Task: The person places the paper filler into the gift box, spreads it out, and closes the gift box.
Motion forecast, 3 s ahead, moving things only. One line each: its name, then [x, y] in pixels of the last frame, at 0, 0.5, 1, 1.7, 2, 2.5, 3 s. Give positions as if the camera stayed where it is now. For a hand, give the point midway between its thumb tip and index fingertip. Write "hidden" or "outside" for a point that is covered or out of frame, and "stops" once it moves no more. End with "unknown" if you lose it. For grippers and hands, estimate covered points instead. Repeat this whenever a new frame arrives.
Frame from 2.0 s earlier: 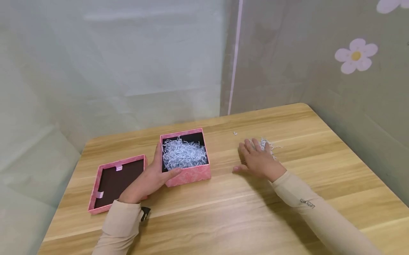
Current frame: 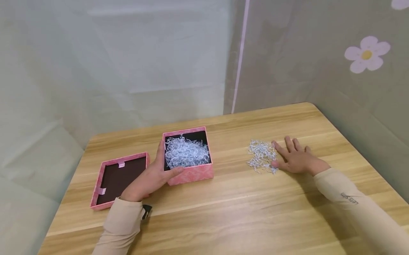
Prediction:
large clump of blue shredded paper: [262, 155] [262, 157] [262, 157] [256, 153] [254, 155] [255, 157] [226, 123]
right hand: [267, 152] [276, 148] [280, 154] [245, 146] [244, 151] [248, 152] [222, 125]

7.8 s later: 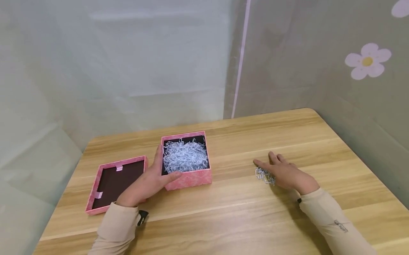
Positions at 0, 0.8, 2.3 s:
small clump of blue shredded paper: [265, 176] [264, 174] [215, 120]
right hand: [262, 168] [270, 173] [212, 123]

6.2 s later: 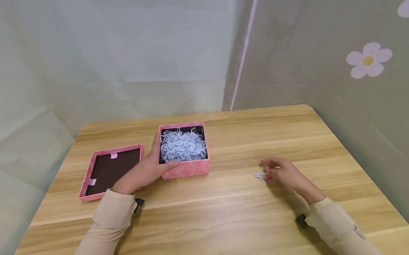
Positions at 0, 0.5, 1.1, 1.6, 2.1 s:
pinch of blue paper shreds: [259, 176] [259, 175] [256, 173] [249, 174] [245, 172]
right hand: [257, 167] [258, 170] [249, 174] [245, 175] [243, 173]

